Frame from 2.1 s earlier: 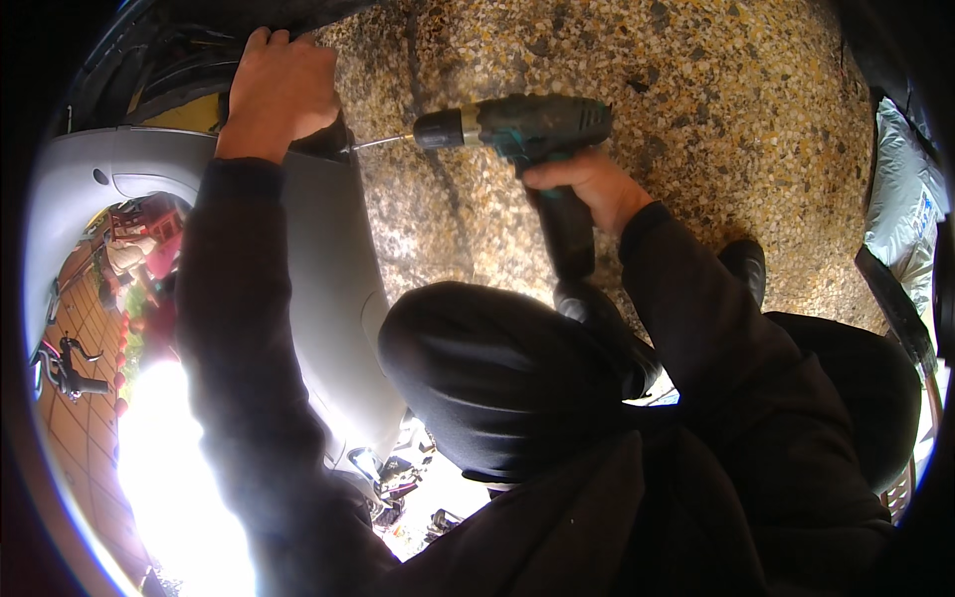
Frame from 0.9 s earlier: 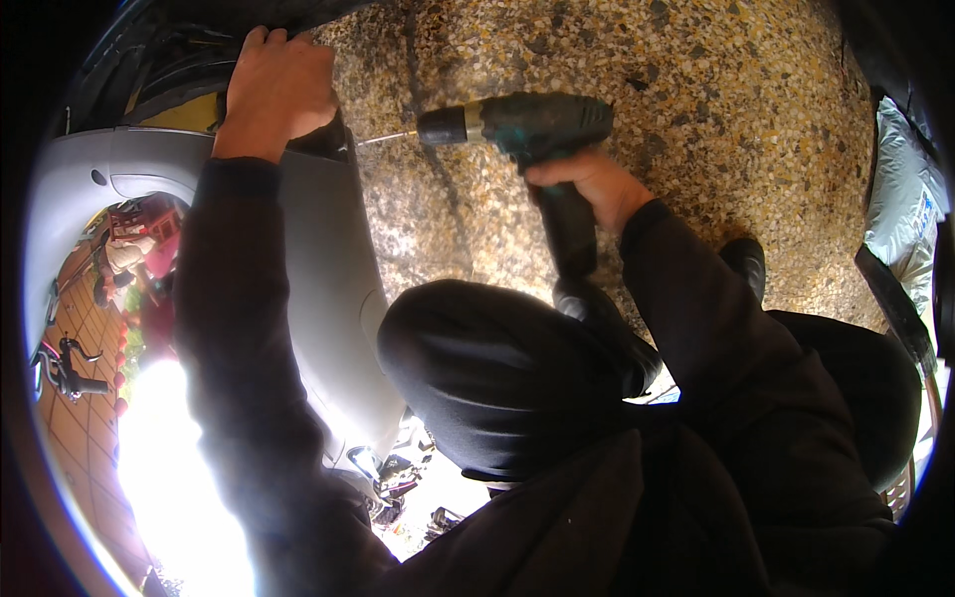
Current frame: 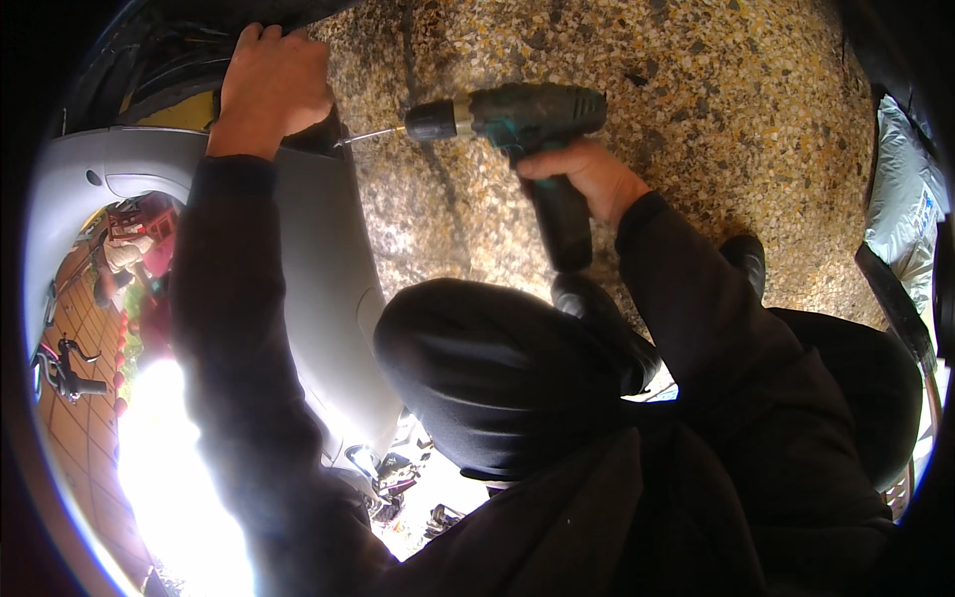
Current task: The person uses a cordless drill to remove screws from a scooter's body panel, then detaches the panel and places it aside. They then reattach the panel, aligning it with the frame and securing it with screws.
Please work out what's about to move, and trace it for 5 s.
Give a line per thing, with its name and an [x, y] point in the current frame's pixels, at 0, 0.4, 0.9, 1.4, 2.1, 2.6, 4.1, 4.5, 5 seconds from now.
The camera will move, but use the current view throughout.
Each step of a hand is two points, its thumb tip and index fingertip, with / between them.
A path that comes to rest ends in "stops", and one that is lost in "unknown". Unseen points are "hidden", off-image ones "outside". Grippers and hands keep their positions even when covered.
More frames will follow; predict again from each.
teal cordless drill: [527, 121] [526, 118] [527, 116] [527, 114] [524, 108] [520, 111] [635, 18] outside hidden
left hand: [305, 83]/[301, 71] [306, 81]/[302, 69] [306, 83]/[303, 70] [311, 83]/[300, 70] [304, 83]/[301, 71] [313, 86]/[302, 70] [531, 118]/[529, 114] [297, 32]/[309, 25] [139, 33]/[145, 19]
right hand: [519, 166]/[511, 161] [520, 164]/[512, 159] [520, 166]/[512, 161] [522, 164]/[513, 159] [520, 155]/[512, 153] [516, 161]/[508, 156] [629, 65]/[618, 44] outside outside

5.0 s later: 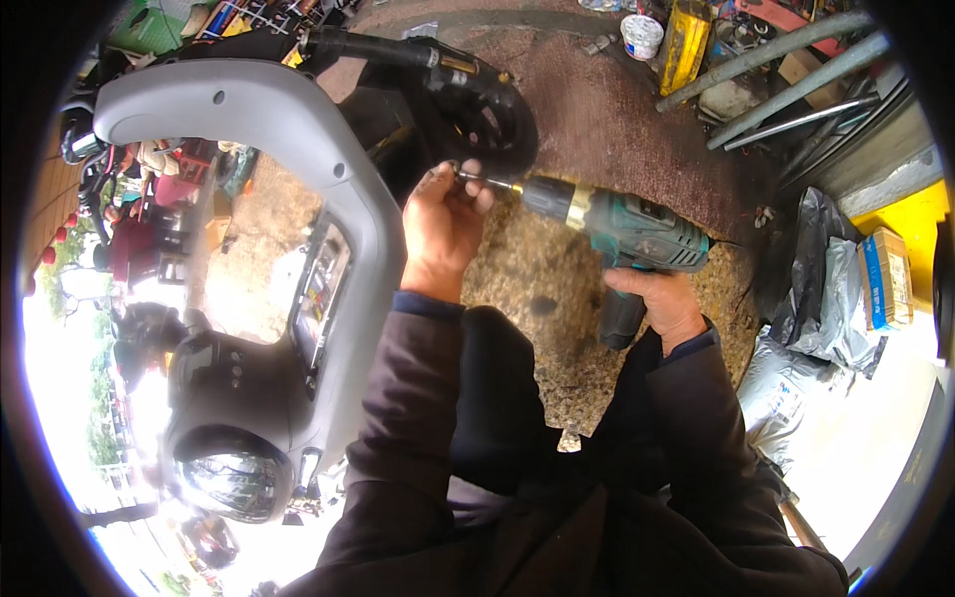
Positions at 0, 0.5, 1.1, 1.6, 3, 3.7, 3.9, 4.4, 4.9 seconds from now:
teal cordless drill: [634, 231] [602, 230] [546, 149] [533, 128] [659, 216] [639, 252] [662, 259] [671, 278] [672, 285]
left hand: [445, 163]/[454, 164] [417, 162]/[428, 161] [418, 166]/[428, 162] [408, 116]/[398, 94] [338, 250]/[327, 243] [364, 332]/[329, 312] [362, 329]/[330, 312] [338, 340]/[299, 314] [343, 345]/[306, 321]
right hand: [609, 278]/[617, 244] [575, 268]/[577, 232] [528, 187]/[529, 175] [520, 174]/[527, 154] [671, 230]/[675, 216] [651, 271]/[650, 259] [657, 274]/[659, 275] [667, 293]/[664, 296] [670, 304]/[670, 308]

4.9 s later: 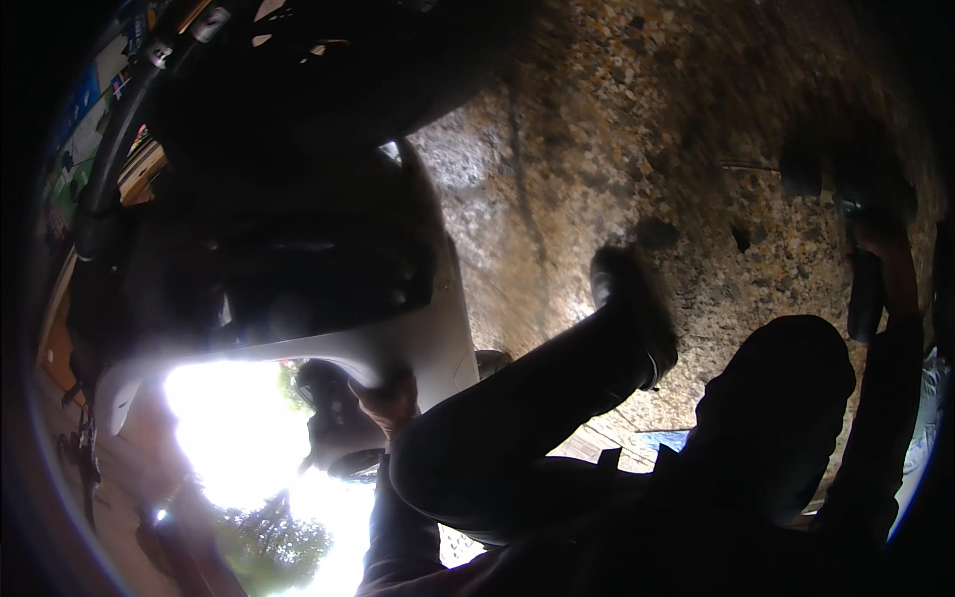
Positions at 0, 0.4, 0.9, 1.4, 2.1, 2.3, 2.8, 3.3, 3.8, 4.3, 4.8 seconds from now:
teal cordless drill: [858, 184] [853, 189] [858, 192] [843, 164] [871, 149] [893, 156] [899, 203] [899, 182] [904, 209] [888, 196] [893, 218]
left hand: [403, 372]/[356, 364] [407, 372]/[352, 365] [410, 371]/[359, 365] [424, 363]/[379, 357] [427, 353]/[381, 349] [421, 357]/[376, 350] [422, 354]/[378, 350] stops
right hand: [852, 222]/[851, 224] [855, 229]/[854, 231] [860, 227]/[852, 224] [859, 202]/[849, 199] [869, 173]/[860, 156] [894, 191]/[899, 156] [915, 279]/[937, 239] [909, 252]/[928, 204] [907, 277]/[924, 225] [903, 268]/[922, 218] [908, 287]/[923, 255]

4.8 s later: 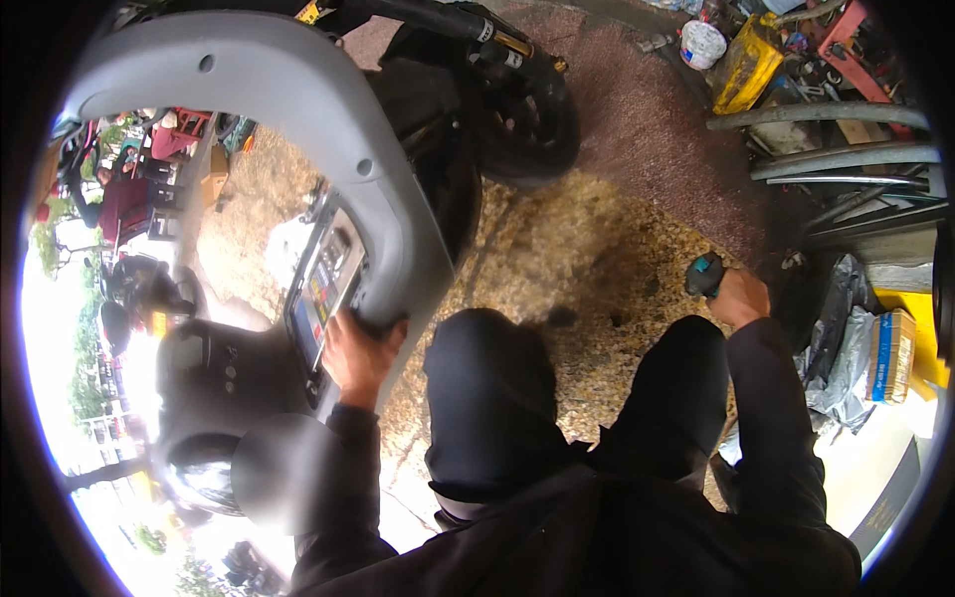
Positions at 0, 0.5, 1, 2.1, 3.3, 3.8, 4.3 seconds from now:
teal cordless drill: [704, 276] [713, 290] [716, 295] [572, 68] [619, 23] [631, 16] [581, 65]
left hand: [400, 327]/[349, 311] [395, 351]/[353, 319] [392, 362]/[354, 324] [433, 216]/[410, 220] [397, 130]/[411, 120] [438, 128]/[451, 139] [411, 187]/[385, 239]
right hand: [717, 300]/[725, 289] [714, 309]/[727, 304] [712, 311]/[726, 312] [596, 60]/[586, 77] [654, 21]/[630, 33] [658, 18]/[631, 35] [605, 60]/[601, 72]

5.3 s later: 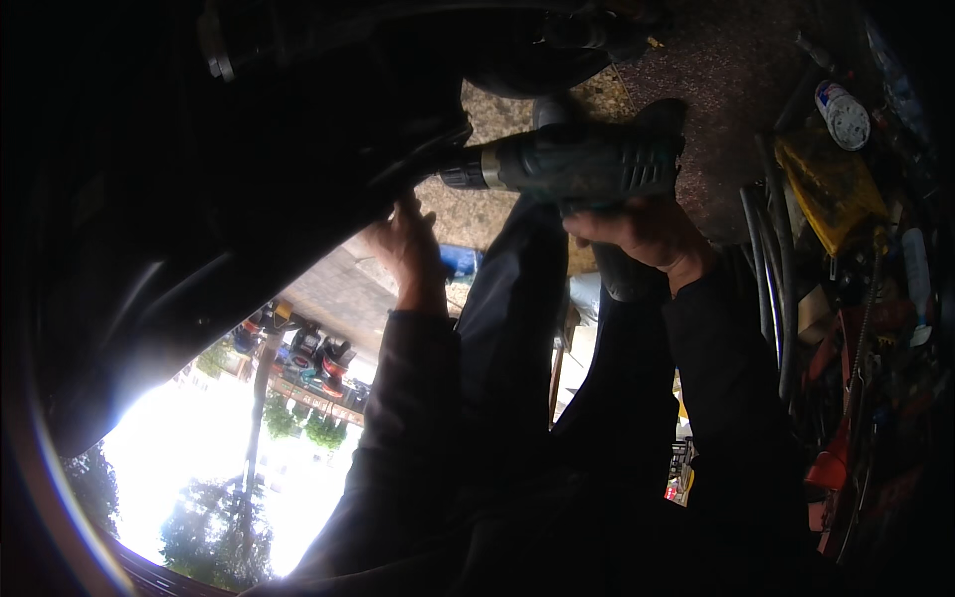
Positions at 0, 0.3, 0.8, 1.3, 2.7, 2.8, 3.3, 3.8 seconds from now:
teal cordless drill: [579, 167] [579, 164] [574, 174] [639, 176] hidden hidden hidden hidden
left hand: [398, 178]/[363, 190] [397, 177]/[363, 190] [407, 187]/[385, 185] [412, 185]/[404, 180] [533, 169]/[561, 181] [596, 30]/[614, 85] unknown
right hand: [568, 223]/[574, 226] [566, 225]/[573, 223] [562, 218]/[551, 186] [633, 232]/[628, 199] unknown

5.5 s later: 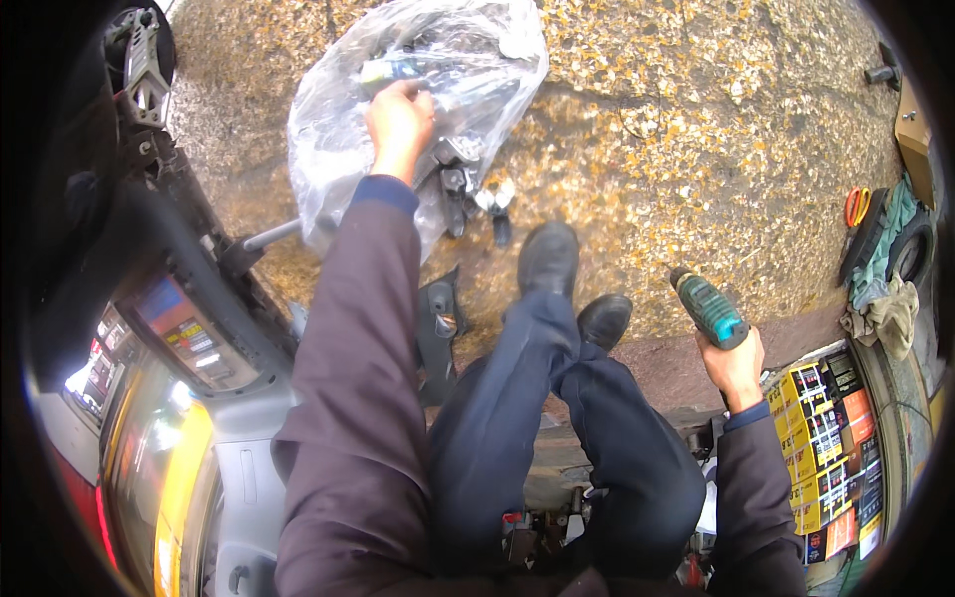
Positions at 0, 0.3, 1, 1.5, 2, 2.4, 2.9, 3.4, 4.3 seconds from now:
teal cordless drill: [710, 310] [710, 312] [705, 307] [685, 434] [649, 504] [632, 557] [644, 536] [628, 543] [661, 518]
left hand: [426, 93]/[418, 85] [412, 90]/[406, 86] [391, 125]/[386, 121] [484, 354]/[487, 354] [526, 420]/[535, 422] [521, 481]/[530, 474] [487, 444]/[489, 441] [352, 463]/[369, 451] [317, 465]/[334, 454]
right hand: [704, 333]/[715, 328] [704, 335]/[716, 326] [709, 332]/[714, 323] [656, 466]/[666, 429] [623, 529]/[629, 512] [607, 576]/[617, 560] [605, 557]/[620, 531] [586, 560]/[599, 542] [620, 554]/[618, 511]

